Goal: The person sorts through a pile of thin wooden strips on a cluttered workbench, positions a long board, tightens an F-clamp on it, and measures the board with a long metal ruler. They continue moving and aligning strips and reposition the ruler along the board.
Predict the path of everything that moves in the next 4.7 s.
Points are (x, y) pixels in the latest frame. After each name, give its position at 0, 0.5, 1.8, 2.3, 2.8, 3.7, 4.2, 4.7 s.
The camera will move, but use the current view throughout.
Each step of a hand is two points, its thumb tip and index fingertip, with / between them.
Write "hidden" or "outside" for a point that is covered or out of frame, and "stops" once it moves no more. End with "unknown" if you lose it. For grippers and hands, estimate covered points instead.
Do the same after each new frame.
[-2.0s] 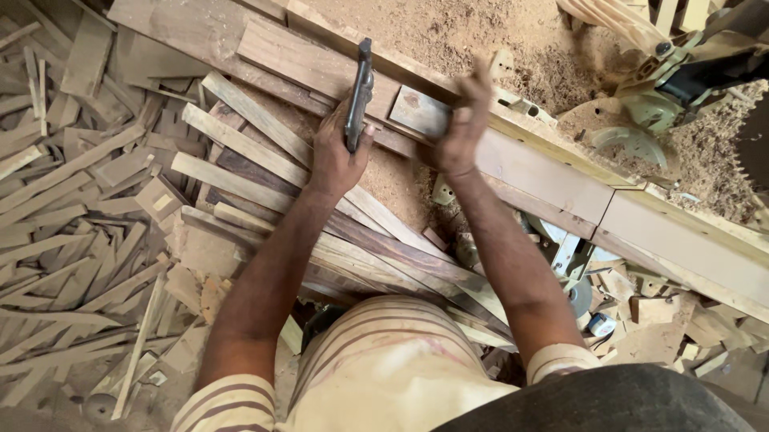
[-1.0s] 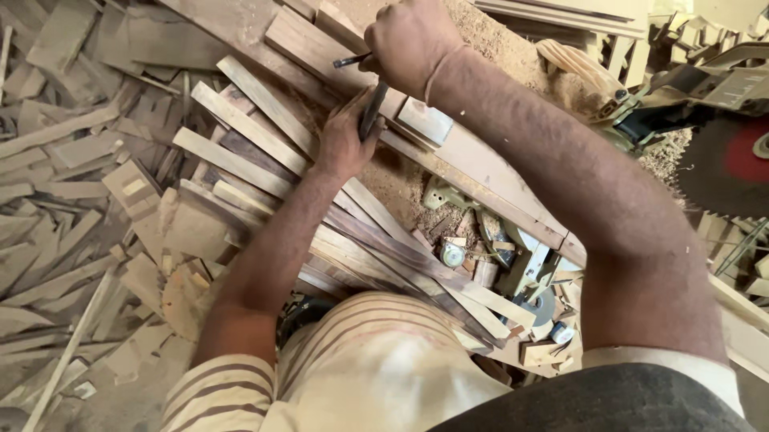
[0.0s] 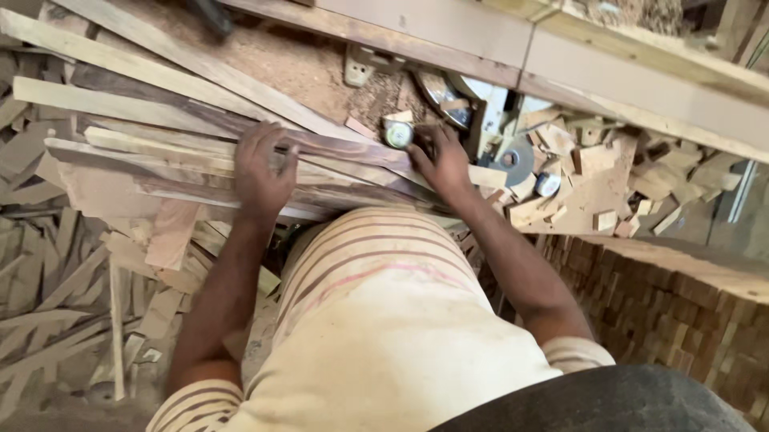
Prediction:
green tape measure: (398, 132) (389, 124) (471, 136) (652, 109) (635, 85) (635, 77) (639, 75) (465, 103)
dark wooden strip with pale ends: (270, 136) (279, 129) (297, 137) stops
left hand: (293, 149)/(284, 131) (384, 149)/(381, 138) (430, 124)/(425, 120) outside outside outside outside (392, 63)/(387, 74)
right hand: (410, 149)/(422, 127) (385, 138)/(392, 108) (475, 146)/(475, 128) (623, 102)/(627, 95) (612, 79)/(618, 73) (609, 70)/(616, 68) (613, 65)/(623, 62) (459, 104)/(462, 85)

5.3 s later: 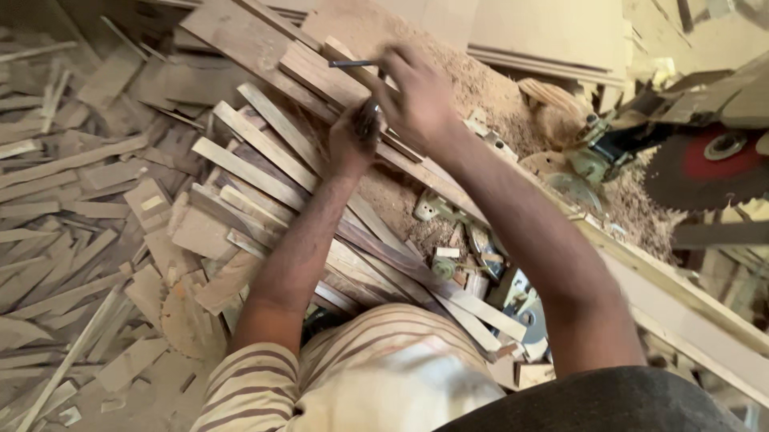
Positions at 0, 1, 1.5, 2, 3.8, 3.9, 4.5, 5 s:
black metal clamp: (369, 110) (364, 110) (372, 103) (372, 92) (366, 137) (391, 136) stops
wooden stop block with grey end: (346, 94) (346, 94) (355, 109) (354, 104) hidden hidden (358, 110) (358, 110)
green tape measure: (443, 266) (443, 266) (443, 266) (443, 266) (443, 266) (443, 266) (438, 266) (468, 274)
left hand: (379, 116)/(371, 100) (379, 128)/(372, 113) (369, 134)/(361, 137) (371, 125)/(366, 124) (348, 151)/(333, 132) (342, 161)/(323, 139) (427, 263)/(430, 257) (446, 270)/(446, 253)
right hand: (373, 82)/(381, 68) (362, 122)/(375, 123) (486, 135)/(475, 121) (466, 121)/(463, 99) (448, 212)/(467, 191) (483, 244)/(493, 233) (428, 271)/(426, 257) (471, 280)/(472, 260)

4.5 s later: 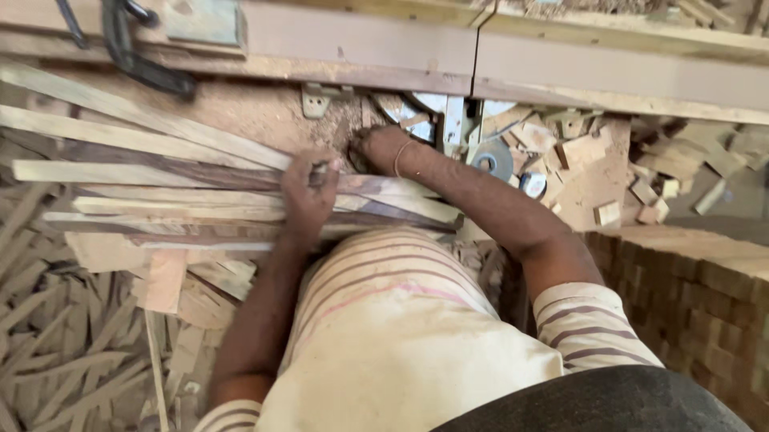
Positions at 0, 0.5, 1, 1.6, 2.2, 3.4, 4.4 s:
black metal clamp: (124, 48) (124, 48) (124, 48) (124, 48) (124, 48) (124, 48) (127, 3)
wooden stop block with grey end: (126, 22) (126, 22) (126, 22) (126, 22) (126, 22) (126, 22) outside
green tape measure: (364, 154) (383, 155) (424, 161) (603, 100) (583, 77) (407, 141) (361, 157)
left hand: (332, 165)/(329, 157) (369, 156)/(364, 134) (414, 146)/(419, 137) (279, 39)/(280, 27) (259, 29)/(268, 31) (167, 72)/(150, 70) (206, 49)/(132, 27)
right hand: (363, 161)/(354, 147) (390, 158)/(382, 133) (412, 169)/(410, 141) (575, 88)/(579, 79) (559, 67)/(567, 61) (407, 141)/(408, 126) (249, 59)/outside

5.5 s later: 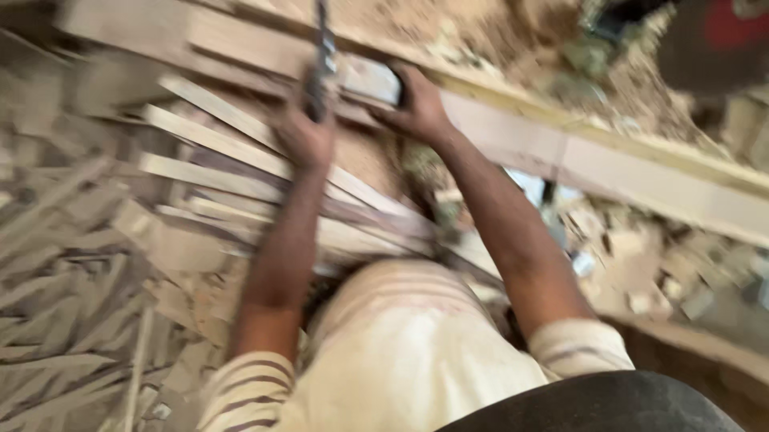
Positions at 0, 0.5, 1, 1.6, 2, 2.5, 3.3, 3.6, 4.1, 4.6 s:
green tape measure: (447, 216) (447, 216) (436, 204) (482, 207) (515, 217) (681, 203) (655, 178) (655, 176) (654, 176) (660, 178)
left hand: (333, 99)/(302, 86) (322, 139)/(291, 129) (441, 198)/(436, 191) (475, 204)/(475, 190) (492, 204)/(489, 206) (402, 107)/(410, 105) (409, 96)/(415, 97) (414, 91)/(419, 92) (422, 102)/(420, 98) (418, 99)/(422, 99)
right hand: (365, 110)/(382, 54) (494, 208)/(504, 201) (429, 202)/(423, 193) (479, 236)/(488, 200) (511, 228)/(513, 200) (640, 192)/(639, 185) (624, 166)/(633, 161) (622, 163)/(632, 157) (619, 166)/(627, 162) (625, 165)/(634, 162)

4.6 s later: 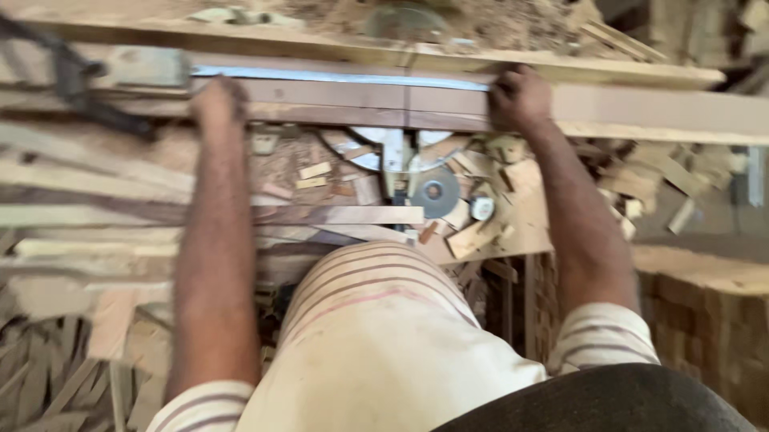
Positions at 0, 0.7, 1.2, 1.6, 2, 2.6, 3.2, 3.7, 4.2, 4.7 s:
wooden stop block with grey end: (84, 66) (84, 66) (84, 66) (84, 66) (84, 66) (84, 66) (75, 59) (74, 58) (68, 56) (66, 55)
green tape measure: (503, 89) (501, 90) (502, 91) (500, 89) (453, 116) (306, 180) stops
left hand: (220, 71)/(229, 70) (218, 75)/(227, 74) (219, 75)/(227, 74) (220, 72)/(225, 70) (236, 85)/(238, 82) (53, 70)/(77, 90) (82, 60)/(105, 103) (83, 62)/(106, 104) (81, 58)/(106, 102) (79, 57)/(101, 99)
right hand: (486, 85)/(496, 79) (487, 88)/(494, 86) (486, 87)/(494, 84) (486, 88)/(498, 82) (441, 113)/(444, 106) (253, 112)/(260, 110) outside outside outside outside

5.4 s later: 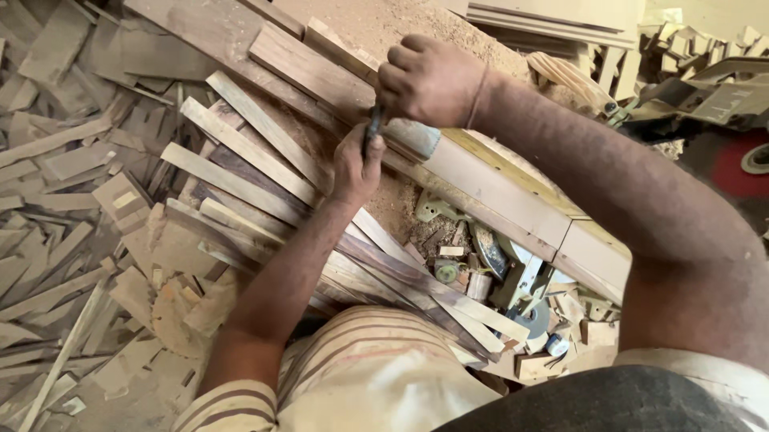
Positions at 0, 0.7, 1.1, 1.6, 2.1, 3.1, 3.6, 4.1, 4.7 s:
black metal clamp: (375, 120) (375, 110) (380, 95) (384, 91) (386, 81) (388, 92) (387, 100) (383, 162) (383, 162)
left hand: (379, 137)/(381, 135) (383, 126)/(376, 127) (383, 116)/(377, 129) (378, 118)/(372, 132) (383, 115)/(378, 120) (377, 121)/(369, 133) (379, 127)/(374, 134) (363, 166)/(343, 149) (401, 278)/(394, 240)
right hand: (382, 106)/(395, 80) (359, 66)/(349, 55) (320, 34)/(318, 65) outside/(349, 14) outside (400, 75)/(402, 39) (403, 79)/(408, 56) (405, 213)/(411, 182) (491, 315)/(502, 296)

